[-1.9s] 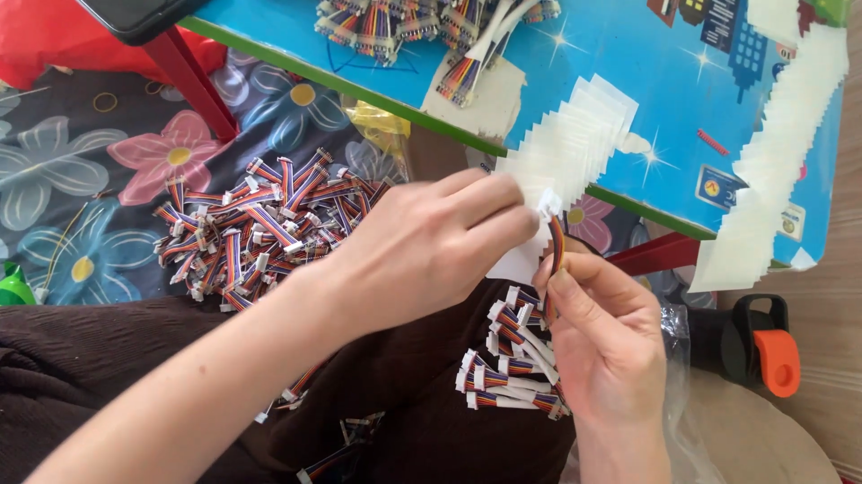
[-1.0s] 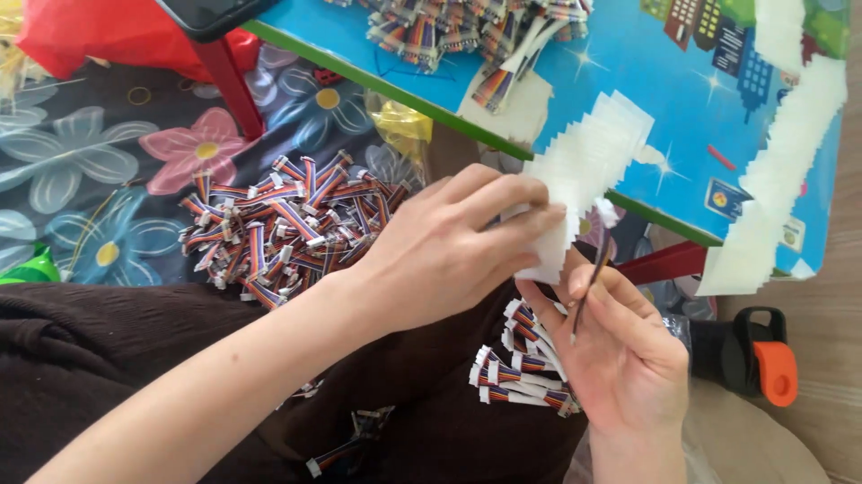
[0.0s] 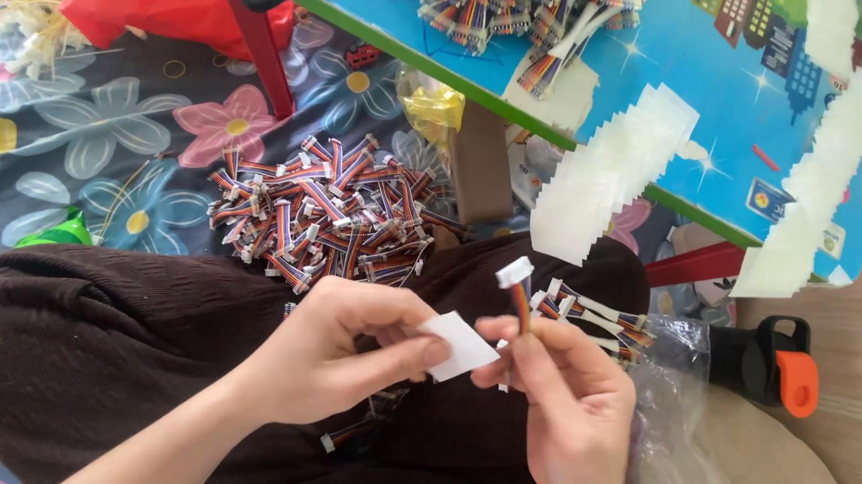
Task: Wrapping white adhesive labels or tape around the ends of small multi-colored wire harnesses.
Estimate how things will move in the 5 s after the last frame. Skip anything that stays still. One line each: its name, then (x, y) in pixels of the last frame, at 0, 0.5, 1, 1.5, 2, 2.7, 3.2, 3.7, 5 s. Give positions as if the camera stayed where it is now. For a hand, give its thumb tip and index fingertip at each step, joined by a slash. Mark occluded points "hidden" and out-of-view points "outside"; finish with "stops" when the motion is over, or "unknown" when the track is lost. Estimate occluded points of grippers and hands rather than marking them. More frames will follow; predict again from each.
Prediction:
multi-colored wire harness: (521, 315) (472, 322) (453, 353) (447, 370) (441, 379) (427, 384) (426, 376) (589, 314) hidden
white adhesive label: (458, 346) (459, 342) (453, 351) (436, 342) (445, 374) (423, 384) (425, 376) (589, 314) hidden
multi-colored wire harness: hidden hidden hidden hidden hidden hidden hidden (345, 328) (405, 354)
left hand: (433, 354)/(439, 356) (464, 346)/(451, 362) (434, 309)/(421, 379) (417, 378)/(426, 382) (423, 413)/(415, 377) (413, 390)/(397, 381) (428, 377)/(401, 377) (331, 346)/(319, 325) (399, 358)/(416, 352)
right hand: (526, 350)/(515, 325) (502, 374)/(485, 336) (478, 368)/(491, 360) (444, 384)/(458, 381) (467, 385)/(458, 373) (442, 395)/(438, 379) (445, 385)/(433, 370) (593, 353)/(606, 324) (422, 370)/(392, 376)

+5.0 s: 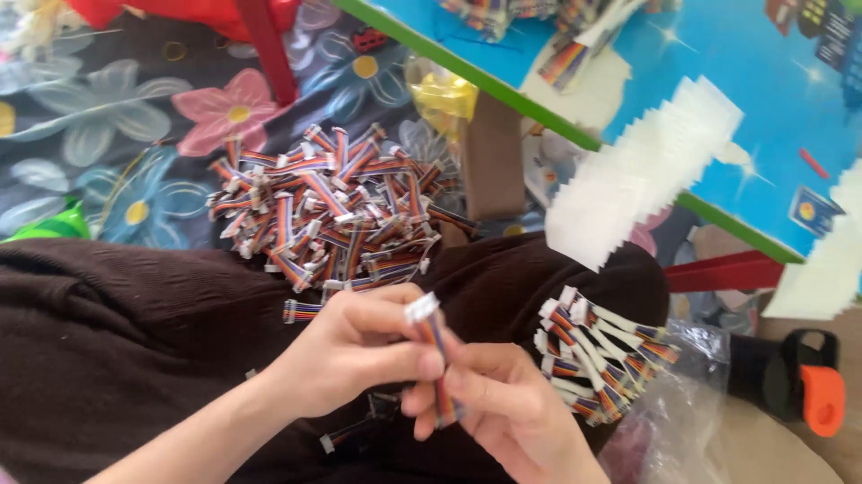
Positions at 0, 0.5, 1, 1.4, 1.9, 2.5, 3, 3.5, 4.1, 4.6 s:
multi-colored wire harness: (436, 360) (690, 265) (691, 257) (717, 261) (582, 342) (529, 327) (492, 331) (470, 380) (460, 378) (452, 380)
white adhesive label: hidden hidden (622, 253) (603, 259) (530, 361) (510, 339) (494, 348) (469, 342) (467, 381) (452, 380)
left hand: (432, 365)/(449, 358) (608, 247)/(622, 231) (621, 230)/(625, 212) (597, 304)/(607, 297) (521, 375)/(527, 198) (526, 341)/(499, 363) (527, 302)/(502, 321) (448, 388)/(451, 386) (429, 390)/(439, 385) (430, 380)/(427, 377)
right hand: (453, 377)/(420, 382) (690, 293)/(676, 273) (698, 280)/(673, 269) (720, 286)/(692, 267) (596, 364)/(563, 355) (531, 360)/(522, 326) (503, 379)/(510, 360) (468, 395)/(481, 388) (482, 397)/(483, 382) (465, 402)/(468, 378)

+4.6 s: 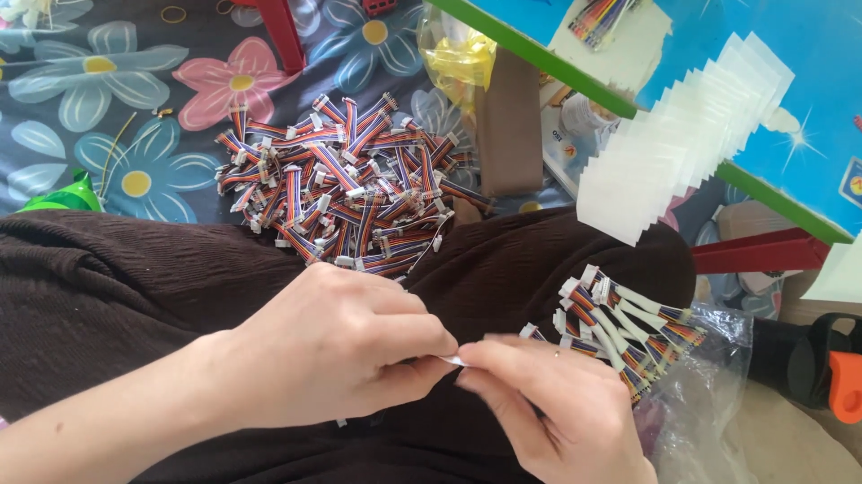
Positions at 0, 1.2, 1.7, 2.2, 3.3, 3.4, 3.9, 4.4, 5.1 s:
multi-colored wire harness: (455, 360) (443, 369) (463, 366) (454, 361) (671, 309) (649, 303) hidden hidden hidden
white adhesive label: (455, 360) (443, 369) (459, 366) (456, 362) (661, 305) (638, 298) hidden hidden hidden
multi-colored wire harness: hidden hidden hidden hidden (371, 301) (368, 300) (470, 312) (459, 340) (789, 233)
left hand: (432, 360)/(429, 357) (432, 368)/(420, 359) (430, 363)/(446, 344) (426, 376)/(434, 345) (368, 280)/(359, 278) (352, 311)/(333, 294) (426, 342)/(455, 270) (464, 334)/(456, 362) (639, 221)/(664, 206)
right hand: (469, 383)/(472, 358) (460, 387)/(454, 368) (466, 388)/(469, 362) (472, 395)/(468, 369) (646, 341)/(657, 312) (659, 339)/(678, 304) (454, 339)/(430, 329) (474, 348)/(430, 368) (786, 263)/(755, 255)

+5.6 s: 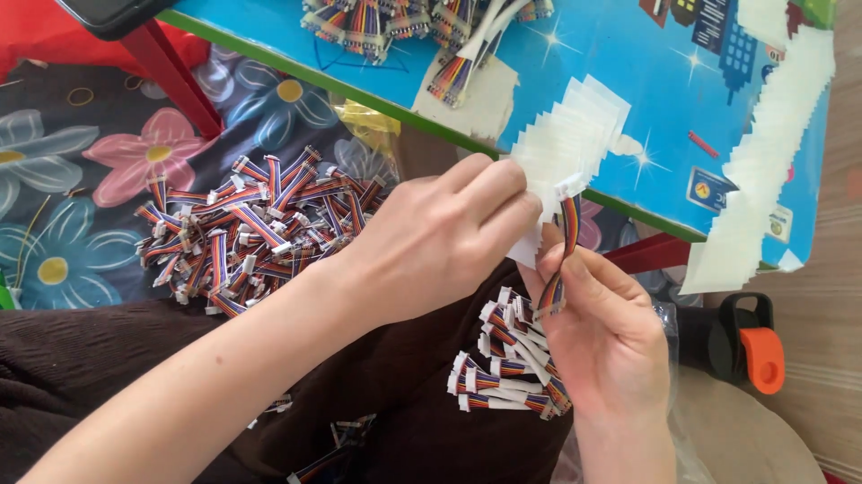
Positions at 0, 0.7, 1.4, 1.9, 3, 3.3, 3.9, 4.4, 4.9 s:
multi-colored wire harness: (564, 250) (586, 252) (438, 373) (452, 349) (383, 354) (357, 416) (347, 434) (352, 418) (357, 411)
white adhesive label: (527, 242) (517, 247) (350, 355) (359, 348) (387, 361) (361, 381) (359, 428) (353, 418) (357, 411)
left hand: (517, 226)/(519, 209) (498, 250)/(503, 245) (342, 393)/(325, 258) (320, 355)/(338, 348) (377, 318)/(377, 336) (328, 455)/(358, 423) outside/(327, 447) (330, 419)/(327, 409) (343, 414)/(314, 413)
right hand: (582, 268)/(565, 243) (600, 264)/(579, 251) (454, 389)/(429, 397) (461, 367)/(431, 353) (411, 401)/(420, 388) (372, 442)/(371, 433) (399, 436)/(387, 422) (380, 432)/(362, 410) (370, 443)/(367, 403)

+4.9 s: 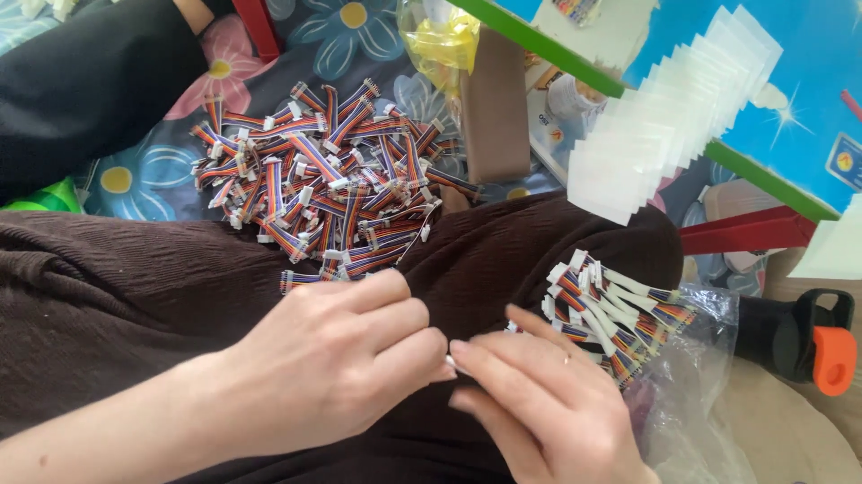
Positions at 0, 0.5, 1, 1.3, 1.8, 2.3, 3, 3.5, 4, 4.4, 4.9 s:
multi-colored wire harness: (451, 362) (585, 305) (593, 301) hidden hidden hidden hidden hidden hidden hidden hidden
white adhesive label: (451, 362) (594, 308) (597, 305) hidden hidden hidden hidden hidden hidden hidden hidden
multi-colored wire harness: hidden hidden (309, 305) (316, 303) (426, 339) (662, 244) (764, 185) (818, 248) (587, 288) (514, 293) (482, 309)
white adhesive label: hidden hidden hidden hidden hidden hidden (656, 198) (571, 398) (496, 316) (493, 317) (484, 321)
left hand: (444, 364)/(416, 359) (379, 272)/(373, 256) (310, 297)/(307, 269) (315, 306)/(315, 297) (408, 361)/(422, 328) (570, 302)/(592, 255) (639, 179)/(646, 163) (552, 393)/(560, 400) (476, 333)/(471, 342) (510, 313)/(485, 338) (505, 270)/(488, 311)
right hand: (458, 396)/(461, 355) (621, 338)/(626, 327) (642, 366)/(657, 331) (401, 394)/(377, 368) (435, 369)/(402, 369) (644, 322)/(636, 344) (765, 207)/(746, 201) (790, 283)/(769, 263) (598, 316)/(569, 300) (519, 338)/(514, 314) (501, 351)/(503, 336)

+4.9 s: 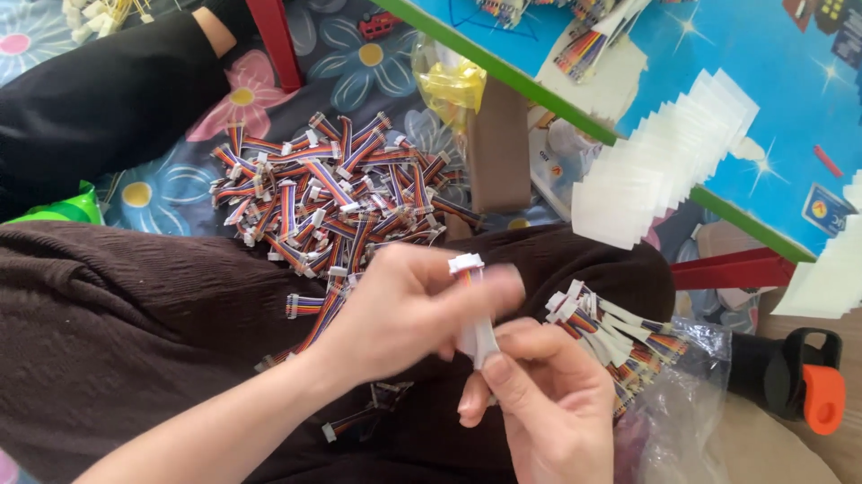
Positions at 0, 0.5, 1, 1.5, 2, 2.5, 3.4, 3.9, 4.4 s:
multi-colored wire harness: (478, 327) (458, 379) (446, 383) (454, 379) (441, 374) (619, 326) hidden hidden hidden
white adhesive label: (480, 339) (463, 344) (456, 379) (449, 376) (440, 373) (621, 329) hidden hidden hidden
multi-colored wire harness: hidden hidden hidden hidden hidden (328, 317) (454, 346) (534, 376) (744, 215)
left hand: (500, 291)/(484, 329) (442, 392)/(449, 388) (434, 412)/(422, 390) (426, 377)/(410, 374) (438, 380)/(414, 364) (347, 293)/(315, 293) (437, 380)/(424, 355) (554, 410)/(567, 404) (699, 174)/(692, 168)
right hand: (495, 368)/(497, 353) (462, 398)/(470, 391) (474, 398)/(467, 367) (444, 406)/(456, 371) (459, 385)/(451, 362) (639, 361)/(644, 336) (462, 368)/(436, 352) (542, 404)/(509, 415) (755, 237)/(729, 222)

